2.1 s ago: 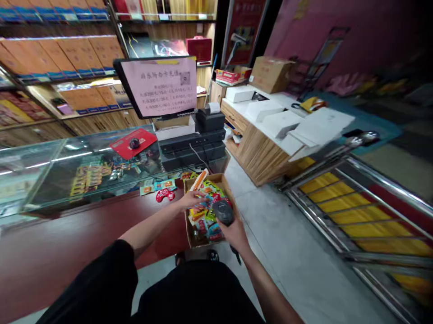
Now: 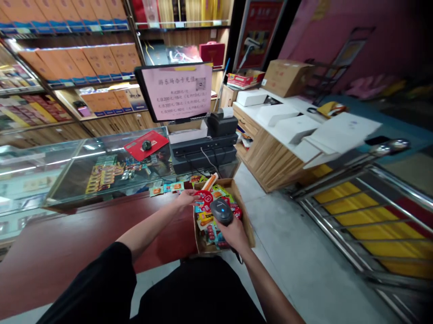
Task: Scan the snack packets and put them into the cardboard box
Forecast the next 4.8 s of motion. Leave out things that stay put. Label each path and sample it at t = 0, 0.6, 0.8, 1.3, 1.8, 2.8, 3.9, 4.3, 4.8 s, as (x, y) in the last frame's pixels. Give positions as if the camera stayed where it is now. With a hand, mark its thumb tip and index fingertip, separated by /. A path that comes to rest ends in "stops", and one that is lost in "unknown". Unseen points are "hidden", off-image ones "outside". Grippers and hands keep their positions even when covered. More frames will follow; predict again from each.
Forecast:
gray handheld barcode scanner: (221, 212) (243, 219) (238, 217) (204, 205) (182, 200) (193, 201) (252, 230) (238, 223) (201, 209)
red snack packet: (204, 198) (222, 202) (222, 202) (222, 202) (222, 202) (222, 202) hidden hidden hidden
green and orange snack packet: (156, 191) (156, 191) (156, 191) (156, 191) (157, 191) (177, 202) (228, 213) stops
left hand: (203, 197)/(202, 195) (227, 203)/(224, 200) (222, 201)/(220, 198) (184, 194)/(184, 192) (161, 192)/(160, 188) (175, 197)/(177, 197) (237, 205)/(231, 202) (225, 201)/(221, 198) (185, 193)/(183, 191)
right hand: (216, 218)/(219, 215) (238, 226)/(239, 219) (234, 223)/(237, 218) (199, 212)/(202, 207) (178, 204)/(183, 201) (188, 206)/(192, 202) (248, 238)/(248, 230) (234, 230)/(235, 222) (196, 215)/(199, 211)

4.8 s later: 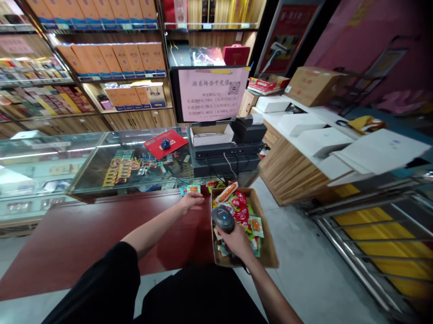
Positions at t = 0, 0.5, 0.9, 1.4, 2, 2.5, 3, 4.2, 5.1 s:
gray handheld barcode scanner: (223, 220) (206, 212) (211, 211) (211, 215) (258, 239) (284, 256) (252, 240) (206, 216) (255, 236)
green and orange snack packet: (194, 189) (194, 189) (195, 188) (195, 202) (237, 215) (255, 225) stops
small blue snack packet: (183, 191) (183, 191) (183, 191) (183, 191) (183, 191) (183, 191) (183, 191) (185, 200) (239, 208)
left hand: (206, 199)/(202, 196) (189, 198)/(191, 193) (190, 194)/(195, 189) (191, 201)/(191, 201) (236, 221)/(232, 214) (260, 237)/(254, 226) (233, 223)/(230, 216) (186, 207)/(181, 202) (240, 211)/(234, 210)
right hand: (219, 226)/(221, 221) (201, 216)/(205, 213) (205, 215)/(210, 212) (206, 220)/(209, 215) (252, 248)/(254, 241) (278, 264)/(277, 255) (247, 247)/(249, 240) (202, 220)/(205, 217) (251, 243)/(252, 236)

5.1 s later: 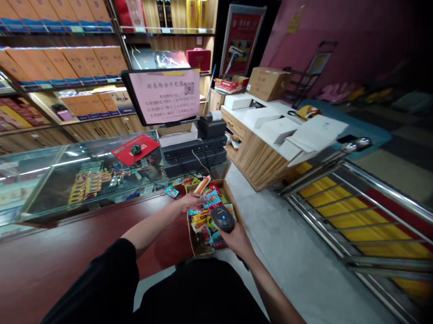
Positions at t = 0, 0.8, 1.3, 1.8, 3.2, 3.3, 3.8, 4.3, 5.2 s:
gray handheld barcode scanner: (223, 220) (241, 226) (205, 216) (184, 210) (201, 215) (206, 218) (235, 229) (233, 230) (215, 217)
small blue snack packet: (211, 199) (219, 206) (223, 210) stops
small blue snack packet: (172, 192) (172, 192) (172, 192) (173, 192) (173, 204) (178, 201) (206, 197) (217, 205) (217, 205)
left hand: (209, 200)/(205, 201) (228, 205)/(223, 207) (189, 198)/(187, 201) (168, 200)/(169, 196) (170, 204)/(169, 198) (175, 202)/(174, 198) (215, 205)/(212, 204) (219, 205)/(216, 202) (202, 182)/(204, 182)
right hand: (219, 227)/(220, 220) (238, 234)/(238, 227) (201, 222)/(204, 218) (180, 214)/(184, 210) (198, 222)/(201, 217) (203, 225)/(205, 219) (233, 238)/(232, 229) (230, 239)/(230, 230) unknown

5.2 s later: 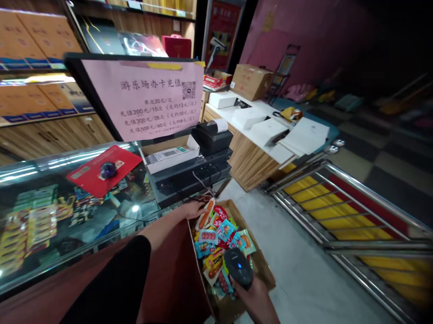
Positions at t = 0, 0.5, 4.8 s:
gray handheld barcode scanner: (242, 276) (229, 267) outside

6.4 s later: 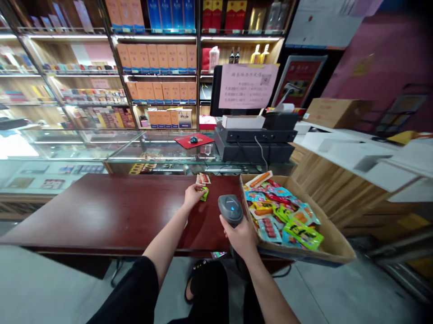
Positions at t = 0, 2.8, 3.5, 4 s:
gray handheld barcode scanner: (231, 210) (239, 211) (230, 218) (247, 235)
green and orange snack packet: (204, 193) (303, 235) stops
yellow and red snack packet: (204, 178) (205, 178) (206, 194) (211, 200)
left hand: (207, 192)/(202, 189) (218, 186)/(216, 182) (209, 205)/(208, 198) (207, 198)/(203, 201)
right hand: (222, 216)/(225, 215) (231, 216)/(235, 211) (222, 223)/(225, 222) (240, 243)/(243, 238)

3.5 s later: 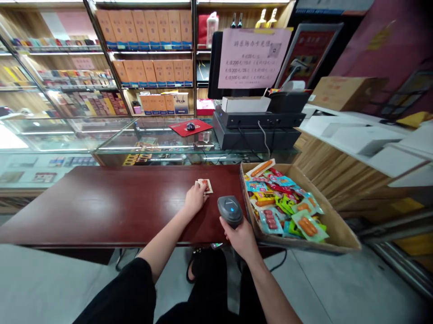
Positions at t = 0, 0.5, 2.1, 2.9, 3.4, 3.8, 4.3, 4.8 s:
gray handheld barcode scanner: (230, 212) (249, 231) (242, 224) (224, 222) (243, 230) (301, 240) (369, 251) (231, 252)
open cardboard snack box: (292, 207) (292, 207) (292, 207) (292, 207) (292, 207) (292, 207) (285, 209) (223, 196)
yellow and red snack packet: (207, 189) (207, 189) (203, 201) (202, 206) (217, 207) (278, 211) (284, 220) (284, 220)
left hand: (208, 196)/(207, 189) (206, 191)/(201, 194) (211, 209)/(207, 198) (203, 205)/(199, 202) (219, 208)/(213, 204) (283, 210)/(271, 200) (276, 234)/(268, 236) (186, 184)/(186, 183)
right hand: (222, 218)/(225, 216) (242, 240)/(244, 233) (231, 233)/(234, 223) (217, 232)/(219, 222) (236, 240)/(238, 226) unknown

